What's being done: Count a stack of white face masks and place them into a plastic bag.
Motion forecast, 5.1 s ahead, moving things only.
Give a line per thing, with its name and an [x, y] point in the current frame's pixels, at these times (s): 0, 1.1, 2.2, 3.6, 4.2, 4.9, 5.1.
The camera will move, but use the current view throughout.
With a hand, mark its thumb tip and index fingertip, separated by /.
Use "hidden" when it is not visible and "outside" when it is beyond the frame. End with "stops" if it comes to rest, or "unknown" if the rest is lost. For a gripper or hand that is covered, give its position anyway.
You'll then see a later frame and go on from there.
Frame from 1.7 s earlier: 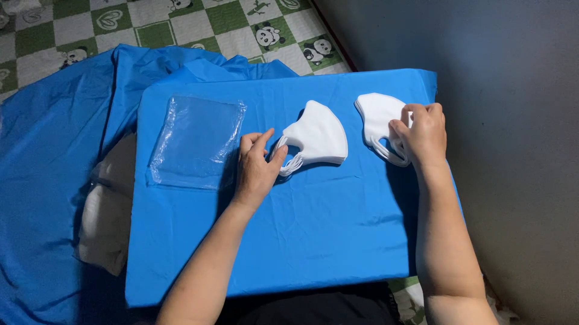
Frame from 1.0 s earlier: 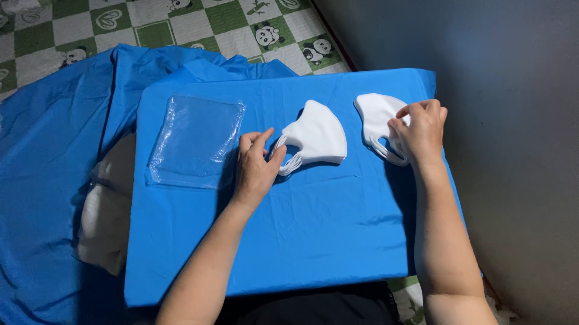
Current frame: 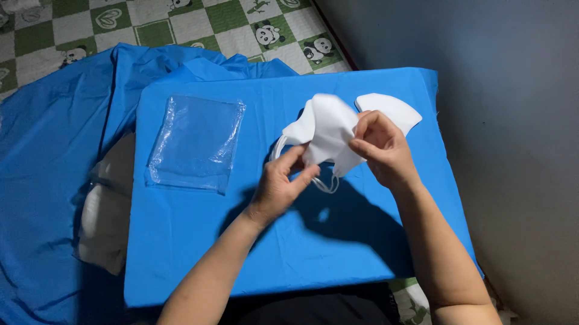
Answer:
white face mask: [333, 132] [318, 132] [320, 132] [320, 132] hidden hidden hidden
white face mask: [391, 113] [391, 113] [386, 116] [384, 117] [339, 133] [330, 131] [327, 129]
left hand: [320, 170]/[316, 150] [285, 154]/[279, 132] [287, 151]/[277, 132] [286, 152]/[276, 132] [326, 177]/[307, 128] [289, 151]/[289, 129] [286, 151]/[288, 131]
right hand: [346, 142]/[356, 135] [343, 135]/[334, 124] [395, 122]/[407, 110] [407, 113]/[408, 102] [373, 126]/[371, 120] [354, 133]/[344, 117] [350, 128]/[345, 114]

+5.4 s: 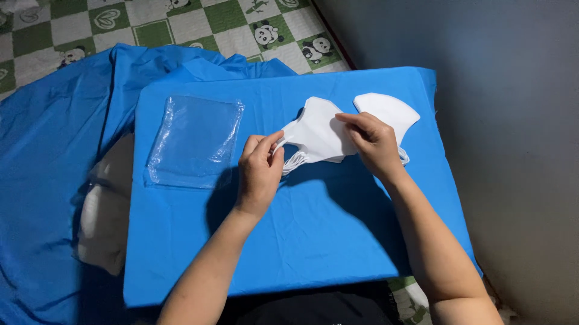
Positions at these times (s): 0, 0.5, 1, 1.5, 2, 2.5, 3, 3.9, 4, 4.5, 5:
white face mask: [389, 113] [389, 113] [389, 113] [389, 113] [389, 113] [389, 113] [384, 117] [385, 115] [386, 114] [337, 141] [325, 128]
left hand: [281, 150]/[283, 132] [280, 150]/[281, 132] [281, 148]/[279, 130] [290, 154]/[279, 133] [283, 154]/[279, 136] [287, 151]/[276, 133] [286, 149]/[276, 133] [286, 151]/[276, 132] [288, 150]/[277, 130] [330, 179]/[321, 157] [291, 150]/[290, 128]
right hand: [346, 126]/[338, 116] [344, 128]/[335, 115] [340, 130]/[332, 119] [343, 132]/[334, 121] [345, 132]/[340, 121] [387, 122]/[398, 109] [386, 121]/[396, 114] [388, 118]/[395, 118] [388, 117]/[393, 118] [338, 148]/[344, 144] [344, 136]/[337, 120]

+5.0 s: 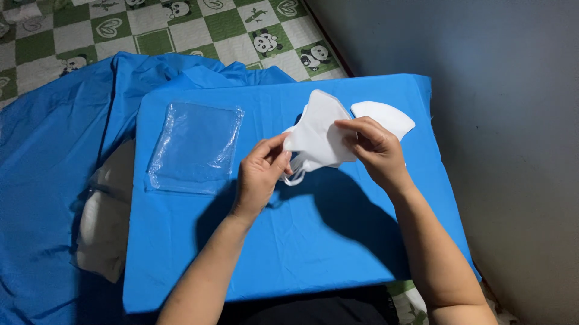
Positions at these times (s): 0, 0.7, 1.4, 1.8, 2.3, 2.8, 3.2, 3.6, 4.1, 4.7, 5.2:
white face mask: [385, 118] [385, 118] [385, 118] [385, 118] [385, 118] [378, 122] [378, 122] [378, 122] [372, 128] [317, 127] [315, 131]
left hand: [289, 154]/[288, 133] [279, 156]/[278, 136] [284, 157]/[277, 139] [281, 155]/[277, 141] [285, 152]/[273, 136] [283, 149]/[272, 135] [283, 150]/[272, 135] [282, 150]/[271, 135] [295, 152]/[278, 120] [276, 147]/[269, 122] [287, 155]/[274, 131]
right hand: [341, 140]/[334, 124] [337, 133]/[331, 118] [337, 134]/[327, 123] [339, 135]/[326, 123] [383, 125]/[390, 103] [383, 128]/[396, 107] [382, 127]/[395, 106] [388, 126]/[396, 114] [394, 119]/[396, 111] [345, 135]/[342, 110] [340, 137]/[330, 127]

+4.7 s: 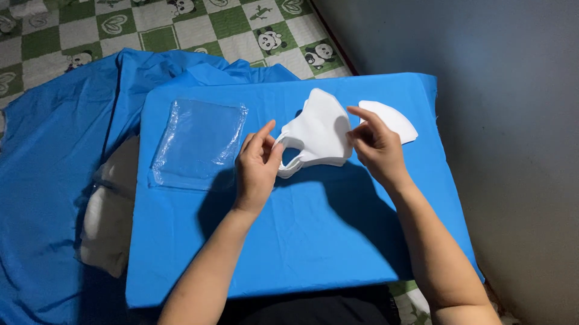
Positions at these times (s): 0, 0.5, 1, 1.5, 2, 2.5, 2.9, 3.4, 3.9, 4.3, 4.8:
white face mask: [391, 121] [391, 121] [391, 121] [383, 124] [383, 122] [384, 123] [390, 111] [332, 129] [319, 131] stops
left hand: [281, 146]/[274, 121] [291, 155]/[279, 130] [292, 149]/[277, 131] [290, 148]/[276, 131] [290, 149]/[276, 131] [291, 150]/[276, 131] [291, 150]/[279, 129] [310, 164]/[300, 132] [286, 153]/[281, 128] [291, 149]/[275, 128] [302, 153]/[289, 128]
right hand: [350, 135]/[348, 109] [345, 137]/[335, 127] [379, 127]/[380, 108] [394, 130]/[410, 106] [393, 131]/[404, 109] [393, 131]/[405, 115] [412, 115]/[413, 108] [364, 136]/[364, 117] [343, 136]/[340, 110] [379, 126]/[384, 101] [394, 137]/[413, 110]

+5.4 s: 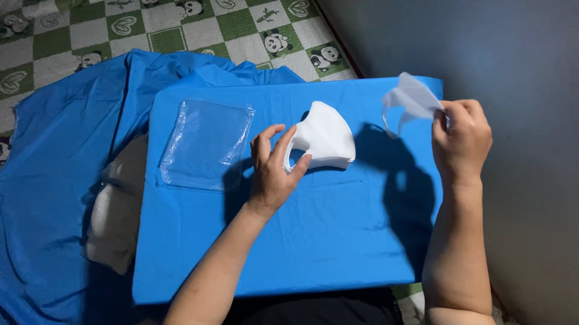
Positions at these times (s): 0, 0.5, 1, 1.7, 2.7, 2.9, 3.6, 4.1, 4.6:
stack of white face masks: [324, 139] [324, 139] [324, 139] [324, 139] [322, 140] [325, 139] [313, 148] [318, 151] [316, 151]
white face mask: [414, 98] [346, 122] [322, 129] [323, 134] hidden hidden hidden hidden hidden
left hand: [310, 156]/[296, 128] [311, 159]/[304, 127] [292, 152]/[290, 129] [299, 147]/[286, 123] [331, 136]/[307, 128] [328, 140]/[309, 125] [310, 167]/[298, 129] [324, 166]/[311, 143] [323, 165]/[309, 143]
right hand: [437, 113]/[438, 109] [374, 138]/[373, 117] [350, 132]/[349, 108] [349, 135]/[345, 117] [332, 146]/[345, 117] [333, 146]/[347, 116] [325, 168]/[323, 127] [331, 167]/[329, 124] [328, 166]/[326, 128]

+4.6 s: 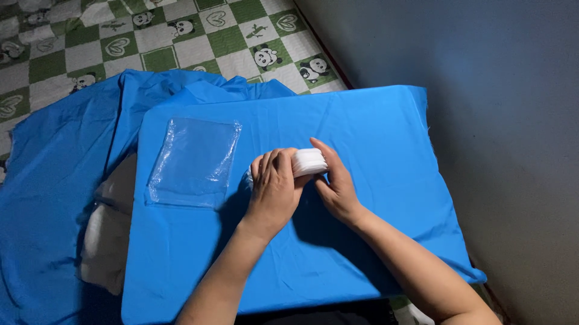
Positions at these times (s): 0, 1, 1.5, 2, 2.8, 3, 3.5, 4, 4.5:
left hand: [311, 178]/[296, 156] [305, 178]/[287, 148] [306, 179]/[291, 151] [307, 178]/[292, 146] [308, 179]/[293, 153] [305, 178]/[291, 154] [304, 173]/[284, 149] [312, 178]/[297, 152] [309, 177]/[296, 156]
right hand: [317, 178]/[312, 141] [317, 179]/[319, 134] [312, 181]/[314, 137] [312, 181]/[310, 138] [312, 185]/[319, 137] [311, 186]/[316, 140] [331, 176]/[346, 122] [317, 180]/[315, 138] [315, 183]/[314, 137]

